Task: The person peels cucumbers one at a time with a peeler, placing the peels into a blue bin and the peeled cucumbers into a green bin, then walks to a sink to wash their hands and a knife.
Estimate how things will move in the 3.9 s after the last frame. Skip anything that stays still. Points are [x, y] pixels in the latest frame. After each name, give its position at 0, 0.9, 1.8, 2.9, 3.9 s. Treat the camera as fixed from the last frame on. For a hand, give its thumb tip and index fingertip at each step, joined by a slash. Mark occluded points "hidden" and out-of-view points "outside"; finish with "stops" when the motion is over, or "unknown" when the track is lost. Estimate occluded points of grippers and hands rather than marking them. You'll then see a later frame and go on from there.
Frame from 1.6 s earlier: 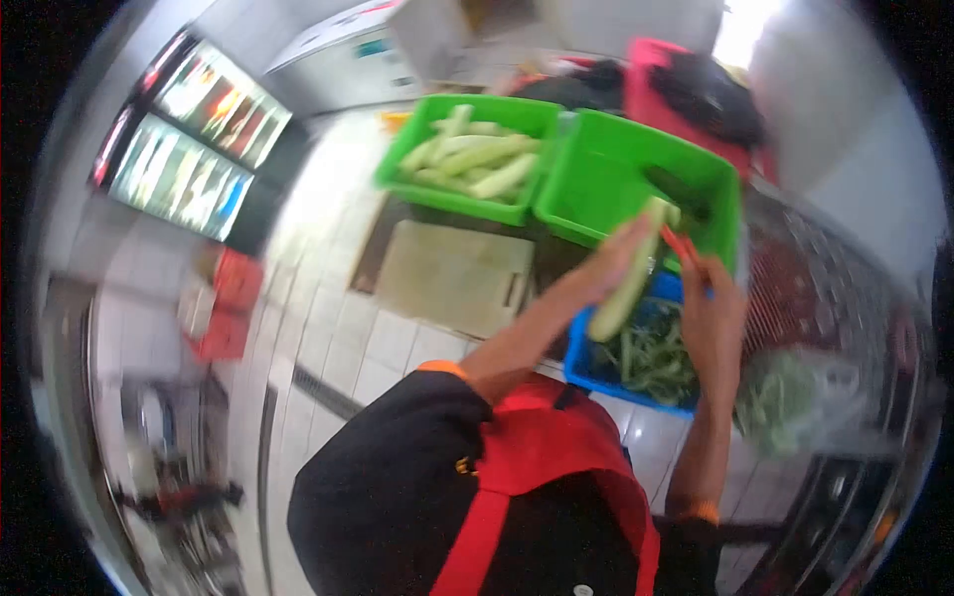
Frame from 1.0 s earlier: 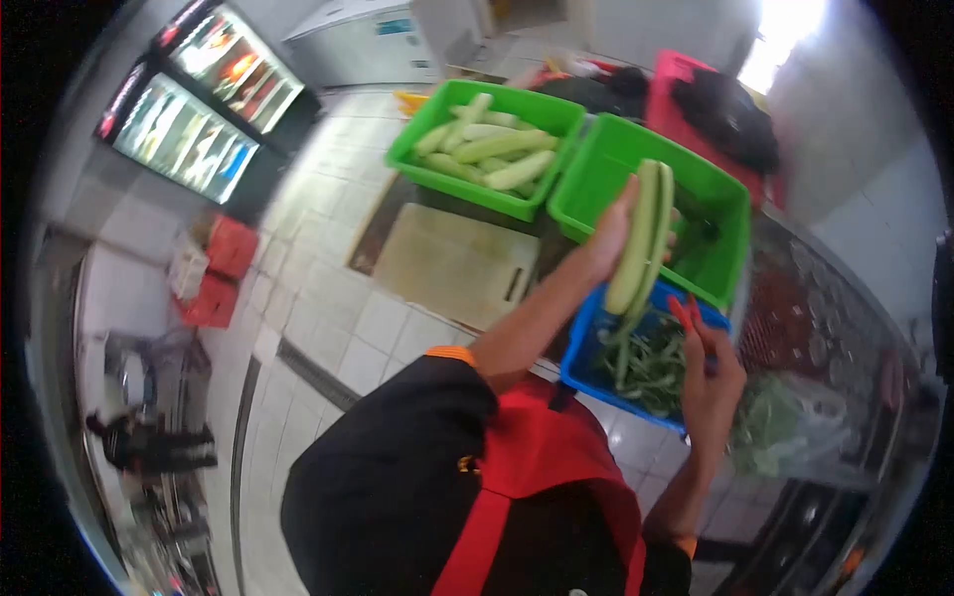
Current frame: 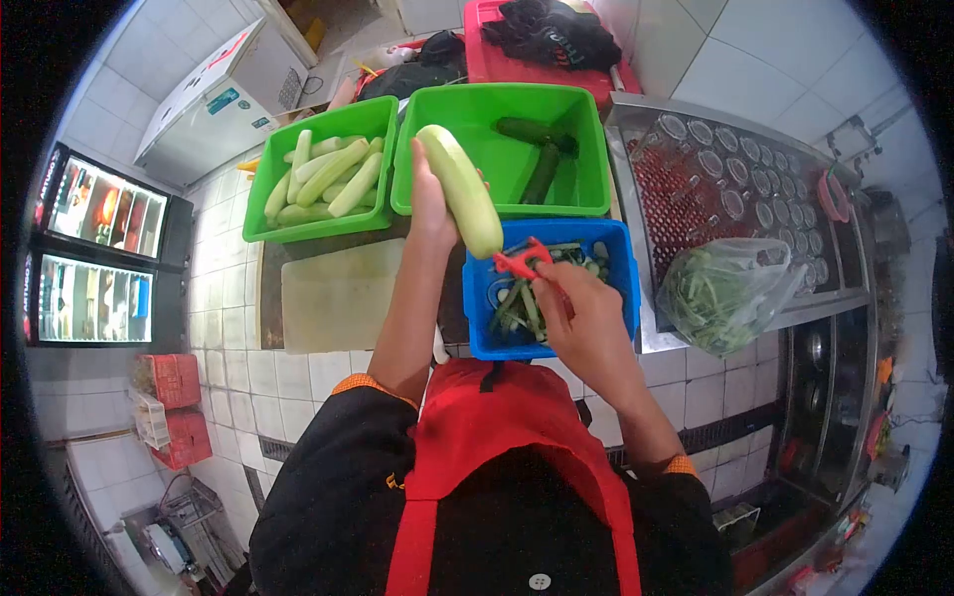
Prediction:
red vegetable peeler: [523, 261] [547, 158] [523, 275] [499, 314] [557, 253]
cucumber: [461, 191] [506, 226] [484, 190] [478, 182] [506, 222]
left hand: [410, 139]/[461, 148] [491, 166]/[523, 180] [443, 137]/[496, 143] [417, 142]/[467, 142] [485, 157]/[524, 181]
right hand: [542, 282]/[544, 272] [568, 178]/[574, 173] [541, 291]/[546, 286] [522, 307]/[525, 305] [575, 274]/[583, 272]

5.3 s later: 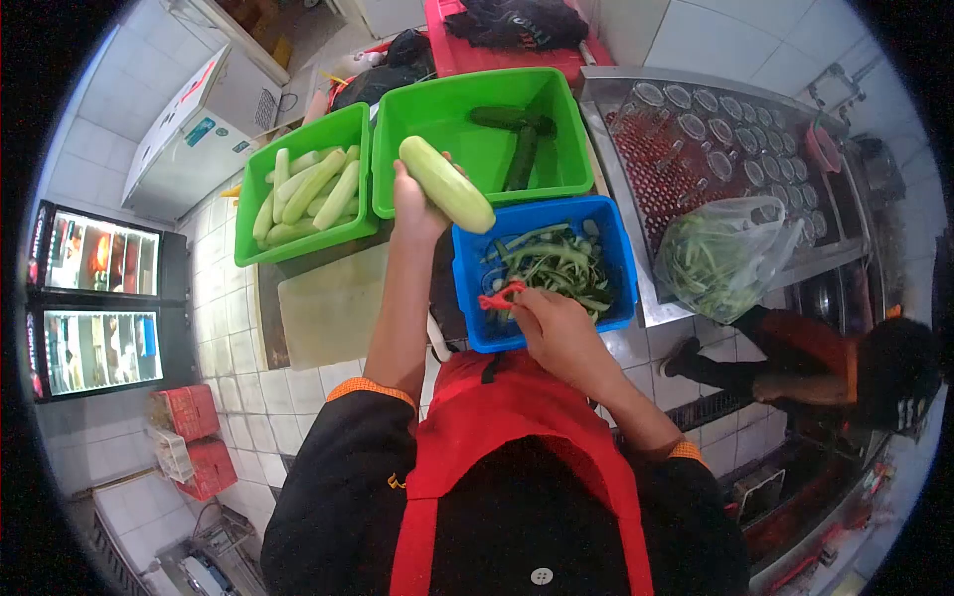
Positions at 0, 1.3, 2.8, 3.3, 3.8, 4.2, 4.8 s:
red vegetable peeler: [502, 298] [561, 202] [573, 157] [508, 198] [544, 189] [521, 178] [522, 148]
cucumber: [447, 185] [437, 198] [256, 193] stops
cucumber: [522, 158] [522, 158] [511, 182] [482, 184] [488, 207] [493, 224] [496, 224]
left hand: [395, 150]/[442, 148] [401, 145]/[449, 146] [496, 139]/[530, 153] [462, 154]/[492, 152] [466, 160]/[504, 179] [467, 169]/[503, 182] [469, 169]/[511, 186]
right hand: [525, 299]/[529, 293] [580, 220]/[583, 213] [590, 184]/[595, 171] [535, 217]/[541, 214] [558, 216]/[565, 212] [535, 202]/[544, 201] [539, 178]/[549, 176]

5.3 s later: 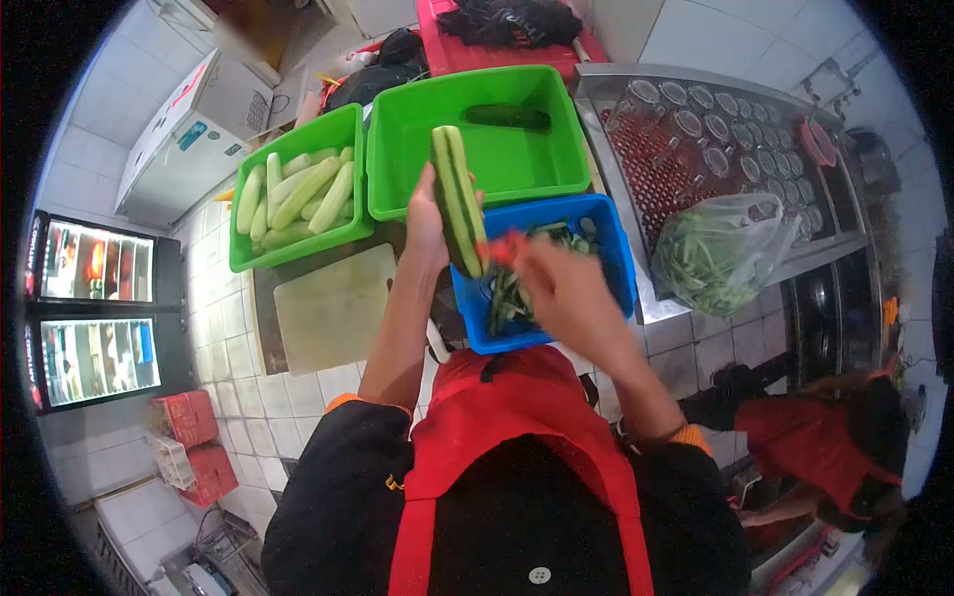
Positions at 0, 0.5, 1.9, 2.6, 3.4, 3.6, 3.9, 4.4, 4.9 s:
red vegetable peeler: [504, 247] [489, 324] [502, 155] [511, 185] [527, 157] [522, 171] [494, 320] [505, 174] [503, 224]
cucumber: [459, 201] [447, 198] [468, 205] [468, 191] [495, 234] [491, 239] [446, 206] [475, 229] [459, 212]
left hand: [424, 160]/[464, 168] [411, 165]/[451, 167] [435, 151]/[473, 153] [427, 145]/[467, 147] [465, 162]/[510, 180] [471, 168]/[508, 180] [399, 156]/[449, 160] [447, 162]/[487, 168] [417, 158]/[457, 157]
right hand: [523, 263]/[527, 265] [512, 313]/[513, 302] [525, 175]/[535, 169] [532, 211]/[540, 210] [545, 180]/[555, 176] [539, 200]/[545, 194] [520, 319]/[529, 320] [525, 202]/[536, 199] [519, 246]/[526, 243]

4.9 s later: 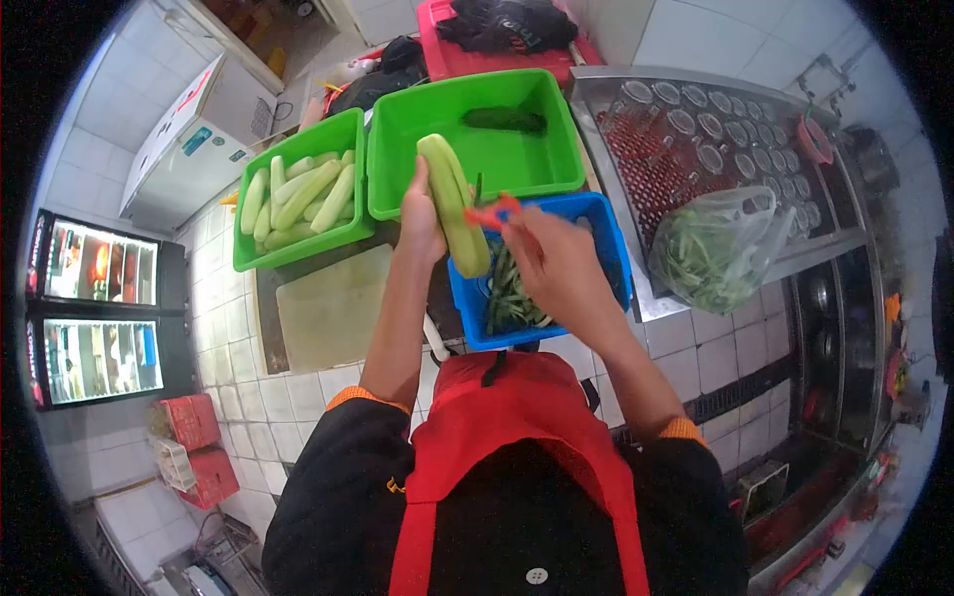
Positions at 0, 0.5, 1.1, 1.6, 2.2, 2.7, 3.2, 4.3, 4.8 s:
red vegetable peeler: [493, 215] [511, 275] [522, 251] [510, 160] [495, 284] [485, 142] [506, 255] [506, 197] [501, 284]
cucumber: [453, 206] [427, 197] [429, 191] [472, 228] [433, 192] [463, 213] [439, 196] [460, 189] [449, 190]
left hand: [413, 156]/[452, 155] [379, 161]/[421, 157] [378, 147]/[425, 150] [456, 164]/[492, 171] [387, 152]/[429, 146] [433, 158]/[463, 149] [388, 157]/[433, 154] [417, 139]/[461, 145] [400, 153]/[439, 151]
right hand: [509, 234]/[516, 233] [529, 284]/[536, 284] [538, 260]/[544, 257] [529, 179]/[539, 178] [514, 289]/[519, 285] [503, 171]/[511, 166] [522, 270]/[527, 266] [528, 215]/[535, 216] [524, 286]/[528, 280]

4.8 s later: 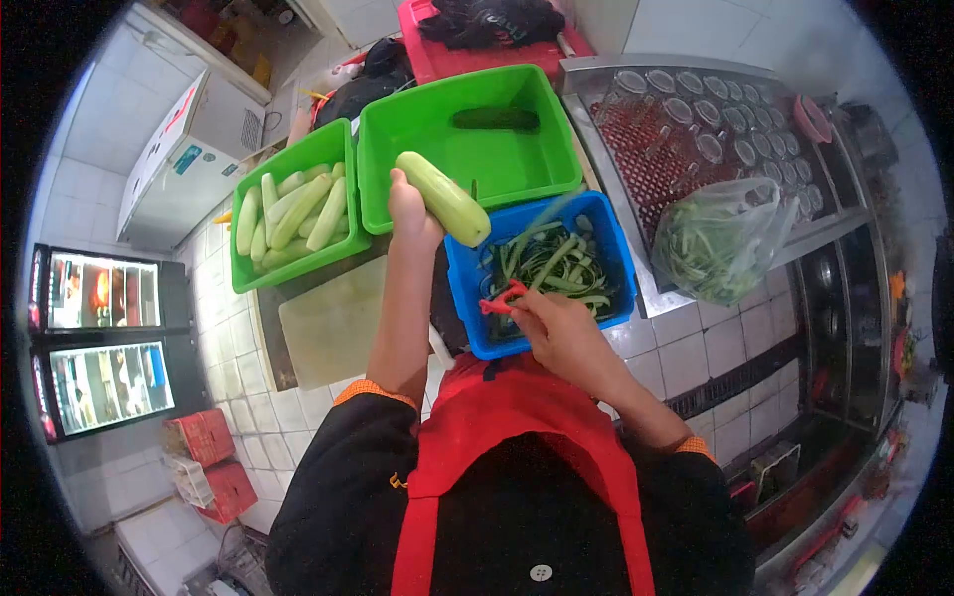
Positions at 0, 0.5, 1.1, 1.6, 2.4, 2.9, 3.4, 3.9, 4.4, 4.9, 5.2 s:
red vegetable peeler: [502, 299] [536, 322] [565, 336] [556, 325] [587, 292] [556, 272] [572, 280] [628, 315] [615, 254] [552, 133] [490, 203]
cucumber: [443, 198] [451, 185] [486, 202] [464, 204] [421, 211] [285, 210] [298, 228] stops
cucumber: [495, 119] [495, 119] [495, 119] [495, 119] [495, 119] [495, 119] [495, 119] [497, 118] [498, 121] [507, 191] [470, 175]
left hand: [389, 166]/[429, 160] [449, 157]/[467, 177] [496, 165]/[520, 196] [482, 163]/[501, 192] [395, 166]/[425, 169] [244, 208]/[260, 200] [488, 199]/[478, 189] [515, 125]/[513, 97] [490, 85]/[512, 101] [485, 152]/[514, 139] [430, 137]/[475, 135]
right hand: [526, 300]/[529, 294] [547, 329]/[540, 320] [554, 344]/[561, 324] [550, 353]/[556, 337] [589, 313]/[605, 287] [568, 285]/[572, 260] [579, 293]/[585, 275] [630, 333]/[639, 315] [625, 273]/[624, 262] [564, 179]/[570, 152] [508, 238]/[511, 222]

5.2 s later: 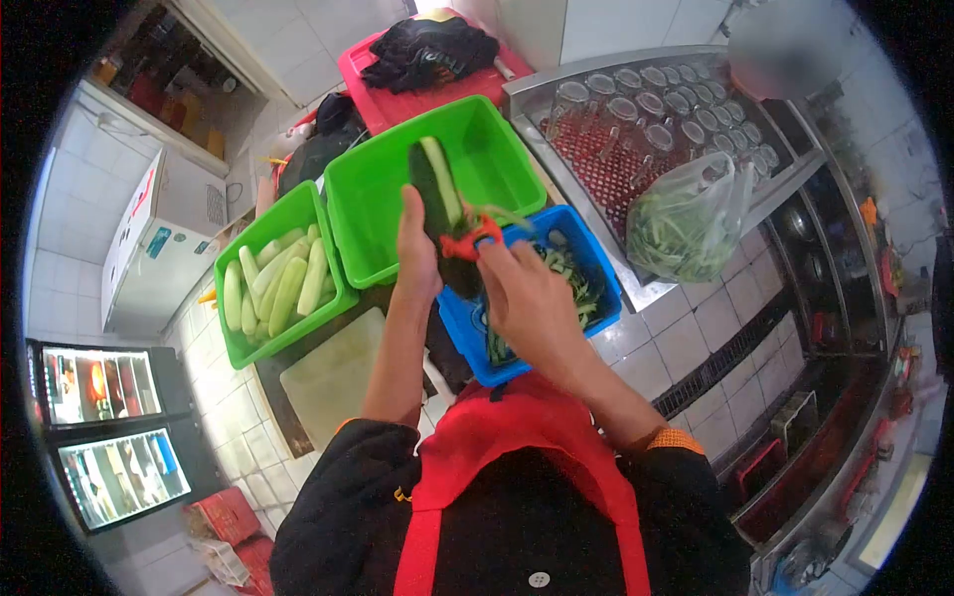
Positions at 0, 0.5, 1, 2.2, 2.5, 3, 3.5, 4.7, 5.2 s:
red vegetable peeler: [471, 240] [483, 260] [446, 270] hidden hidden hidden [488, 207] [480, 201] [491, 334]
cucumber: [444, 216] [433, 252] [420, 251] [379, 241] [355, 264] [399, 250] [446, 253] [468, 269] [407, 253]
left hand: [402, 188]/[442, 177] [392, 208]/[443, 214] [381, 215]/[422, 210] [314, 263]/[337, 228] [300, 292]/[315, 256] [334, 270]/[360, 237] [391, 227]/[436, 208] [427, 219]/[468, 214] [355, 231]/[395, 214]
right hand: [494, 269]/[493, 253] [506, 280]/[511, 269] [470, 280]/[481, 277] [519, 292]/[520, 288] [518, 289]/[515, 282] [552, 267]/[546, 253] [524, 222]/[513, 202] [508, 217]/[513, 209] [517, 335]/[513, 328]

